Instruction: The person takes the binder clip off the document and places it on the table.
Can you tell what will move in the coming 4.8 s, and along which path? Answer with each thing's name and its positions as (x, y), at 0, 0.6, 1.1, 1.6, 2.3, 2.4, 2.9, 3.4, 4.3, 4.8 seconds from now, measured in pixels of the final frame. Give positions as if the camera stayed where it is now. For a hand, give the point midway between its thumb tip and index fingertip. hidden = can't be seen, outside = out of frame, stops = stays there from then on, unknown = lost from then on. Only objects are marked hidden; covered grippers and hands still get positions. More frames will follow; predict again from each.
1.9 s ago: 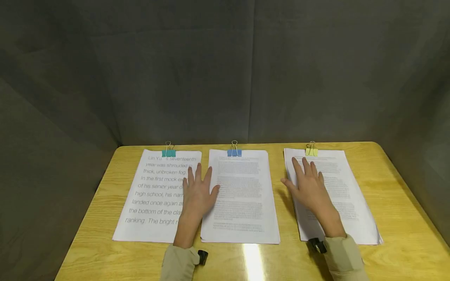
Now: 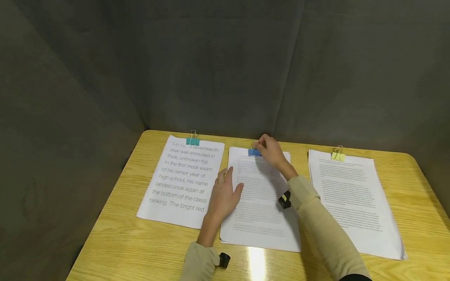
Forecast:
blue binder clip: (255, 152) (267, 148) (276, 151) (282, 154) (301, 149) (303, 154) (308, 173) (310, 183) (302, 192) (306, 194)
small-print document with dense text: (260, 197) (261, 196) (267, 200) (270, 205) (265, 201) (264, 201) (260, 192) (260, 190) stops
left hand: (237, 173) (236, 172) (243, 175) (246, 176) (242, 175) (242, 175) (237, 169) stops
right hand: (256, 144) (269, 140) (276, 139) (280, 143) (301, 140) (303, 144) (307, 162) (307, 170) (300, 179) (303, 179)

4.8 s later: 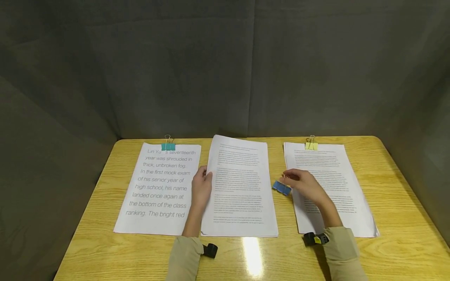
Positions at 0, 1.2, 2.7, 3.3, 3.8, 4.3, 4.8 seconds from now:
small-print document with dense text: (239, 186) (241, 187) (243, 186) (260, 182) stops
left hand: (214, 167) (211, 166) (211, 164) (241, 164) (289, 177) (301, 196) (303, 196)
right hand: (280, 173) (278, 177) (283, 177) (322, 167) (343, 169) (356, 179) (356, 184)

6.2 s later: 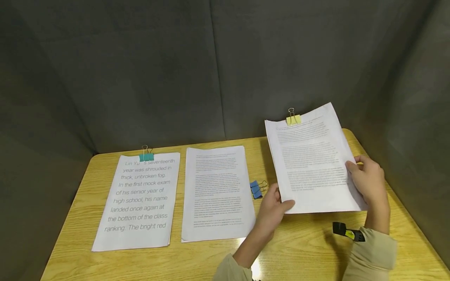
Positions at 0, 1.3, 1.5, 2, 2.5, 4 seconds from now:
yellow binder clip: (293, 119) (236, 116) (236, 117) (239, 122) (229, 127) (243, 131)
small-print document with short paragraphs: (314, 162) (260, 163) (259, 165) (250, 173) (242, 178) (247, 185)
left hand: (289, 189) (235, 164) (232, 165) (225, 171) (217, 174) (223, 177)
right hand: (342, 161) (291, 156) (289, 159) (291, 156) (279, 129) (237, 123)

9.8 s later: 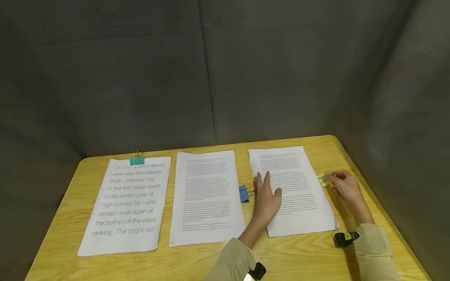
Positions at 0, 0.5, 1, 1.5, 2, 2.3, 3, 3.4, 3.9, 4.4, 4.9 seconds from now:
large-print document with teal clip: (129, 204) (129, 204) (129, 204) (129, 204) (129, 204) (129, 204) (130, 203) (129, 203) (128, 200) (134, 194) (163, 187)
left hand: (271, 177) (268, 171) (223, 162) (157, 169) (113, 180) (107, 186) (103, 193) (105, 197) (104, 197) (109, 191) (136, 184)
right hand: (325, 171) (321, 157) (278, 144) (236, 145) (200, 161) (185, 172) (169, 187) (169, 186) (170, 186) (172, 186) (193, 172)

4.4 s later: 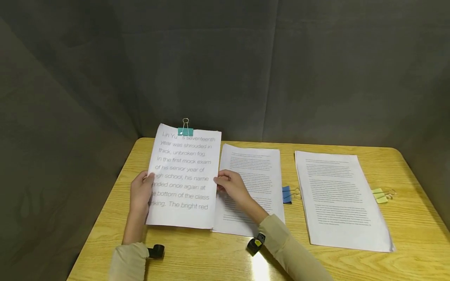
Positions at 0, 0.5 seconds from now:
large-print document with teal clip: (184, 176) (211, 174)
left hand: (159, 171) (184, 168)
right hand: (216, 176) (237, 165)

